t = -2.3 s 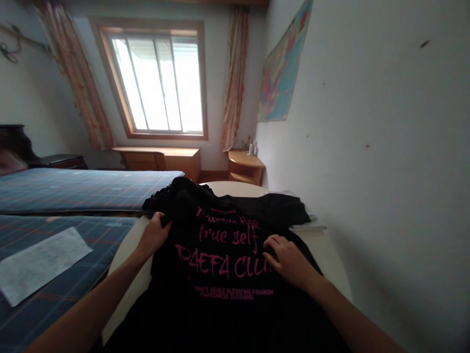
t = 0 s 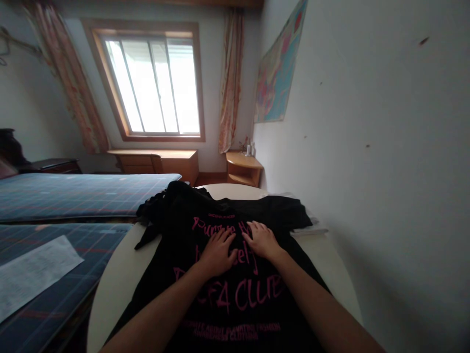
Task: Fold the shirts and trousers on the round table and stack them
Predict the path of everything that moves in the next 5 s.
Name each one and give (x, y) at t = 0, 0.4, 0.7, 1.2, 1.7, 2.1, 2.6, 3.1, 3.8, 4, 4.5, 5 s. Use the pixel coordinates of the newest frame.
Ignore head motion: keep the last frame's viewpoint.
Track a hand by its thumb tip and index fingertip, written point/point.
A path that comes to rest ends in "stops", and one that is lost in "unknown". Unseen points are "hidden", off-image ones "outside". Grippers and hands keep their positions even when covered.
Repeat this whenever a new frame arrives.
left hand: (236, 251)/(236, 235) (235, 251)/(236, 235) (235, 251)/(236, 235) (234, 250)/(236, 237) (230, 247)/(232, 247) (231, 245)/(232, 245) (231, 247)/(233, 246) (236, 255)/(238, 237) (240, 261)/(240, 238) stops
right hand: (244, 233)/(248, 224) (243, 235)/(246, 225) (243, 235)/(246, 225) (243, 235)/(246, 225) (243, 235)/(246, 225) (243, 237)/(245, 228) (234, 211)/(237, 205) (236, 206)/(241, 203) (293, 208)/(302, 207) (293, 204)/(300, 203) (271, 194)/(274, 190) (246, 222)/(250, 223)

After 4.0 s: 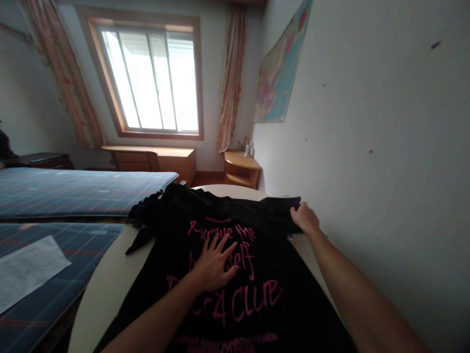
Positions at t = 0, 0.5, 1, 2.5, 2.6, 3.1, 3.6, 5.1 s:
black T-shirt with pink lettering: (224, 282) (222, 283) (222, 286) (221, 283) (221, 283) (223, 283) (221, 285) (213, 281)
left hand: (238, 268)/(238, 243) (238, 268)/(237, 244) (237, 267)/(237, 244) (247, 239)/(245, 234) (251, 228)/(250, 222) (261, 226)/(259, 219) (249, 207)/(248, 207) (235, 227)/(233, 217)
right hand: (293, 208)/(300, 207) (271, 198)/(274, 194) (245, 227)/(249, 227) (273, 229)/(274, 223) (269, 232)/(267, 225) (263, 254)/(248, 251) (275, 254)/(271, 250) (247, 225)/(245, 217)

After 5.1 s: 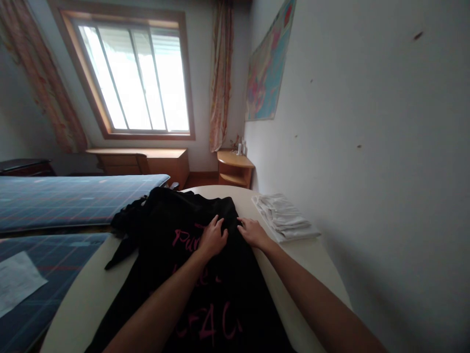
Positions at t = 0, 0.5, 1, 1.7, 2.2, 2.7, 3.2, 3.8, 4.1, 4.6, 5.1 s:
black T-shirt with pink lettering: (203, 289) (205, 283) (204, 282) (208, 281) (203, 281) (202, 290) (200, 290) (202, 287) (204, 288) (208, 285) (209, 286)
left hand: (226, 230)/(224, 219) (223, 233)/(224, 221) (222, 230)/(221, 221) (236, 245)/(234, 229) (234, 290)/(250, 278) outside outside (249, 351)/(267, 309) outside/(292, 332) outside outside
right hand: (239, 227)/(237, 219) (229, 209)/(228, 204) (235, 207)/(234, 198) (247, 208)/(247, 195) (235, 226)/(235, 219) (239, 244)/(238, 230) (240, 243)/(238, 230) (257, 234)/(262, 235) (258, 230)/(260, 229) (259, 231)/(256, 227) (258, 229)/(254, 224)

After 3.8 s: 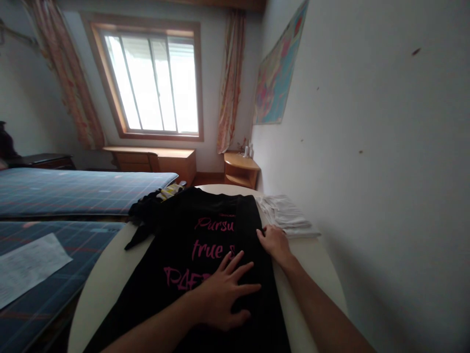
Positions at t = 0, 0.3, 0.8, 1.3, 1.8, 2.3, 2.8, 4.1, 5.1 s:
black T-shirt with pink lettering: (207, 272) (209, 272) (213, 270) (214, 270) (215, 268) (214, 270) (213, 266) (212, 271) (218, 272)
left hand: (248, 324)/(265, 291) outside/(286, 311) outside/(292, 335) outside (266, 311)/(270, 273) (188, 204)/(185, 191) (169, 173)/(168, 172) (161, 191)/(157, 175) (176, 215)/(178, 204)
right hand: (260, 230)/(264, 232) (260, 227)/(262, 226) (261, 228)/(258, 224) (261, 226)/(257, 221) (266, 225)/(260, 220) (244, 232)/(245, 223) stops

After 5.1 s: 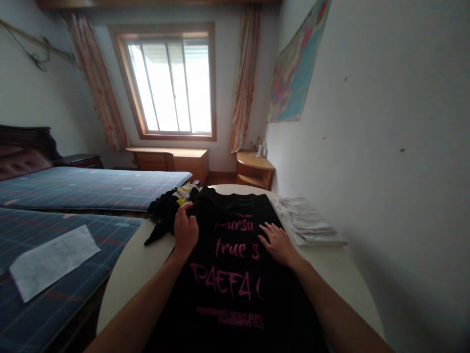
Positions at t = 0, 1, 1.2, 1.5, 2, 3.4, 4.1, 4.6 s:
black T-shirt with pink lettering: (232, 275) (230, 271) (229, 271) (227, 270) (226, 266) stops
left hand: (190, 215)/(193, 204) (191, 224)/(196, 215) (190, 225)/(198, 220) (196, 226)/(204, 229) (193, 221)/(199, 219) (193, 218)/(195, 212) stops
right hand: (260, 236)/(260, 226) (236, 205)/(236, 205) (225, 205)/(229, 204) (213, 188)/(219, 190) (215, 181)/(213, 182) (224, 203)/(226, 202) (231, 200)/(232, 196) (228, 203)/(225, 196)

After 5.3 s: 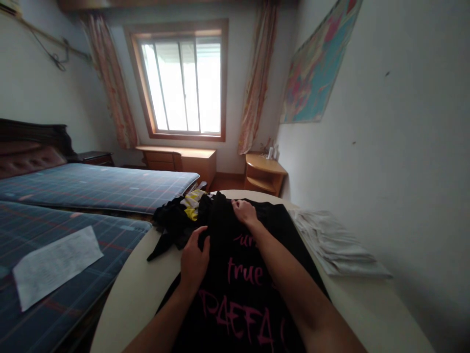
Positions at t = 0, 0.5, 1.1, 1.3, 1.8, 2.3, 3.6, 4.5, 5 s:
black T-shirt with pink lettering: (241, 292) (244, 299) (271, 304) (272, 306) (270, 304) (270, 299) (260, 297) (262, 306) (261, 304)
left hand: (206, 237)/(206, 228) (220, 245)/(221, 241) (265, 306)/(270, 280) (268, 318)/(271, 282) (243, 308)/(252, 295) unknown
right hand: (232, 200)/(234, 209) (218, 219)/(222, 207) (260, 225)/(256, 216) (259, 226)/(258, 214) (249, 229)/(252, 215) (242, 228)/(247, 219) (247, 236)/(246, 228) (268, 273)/(262, 249) (268, 273)/(262, 251)

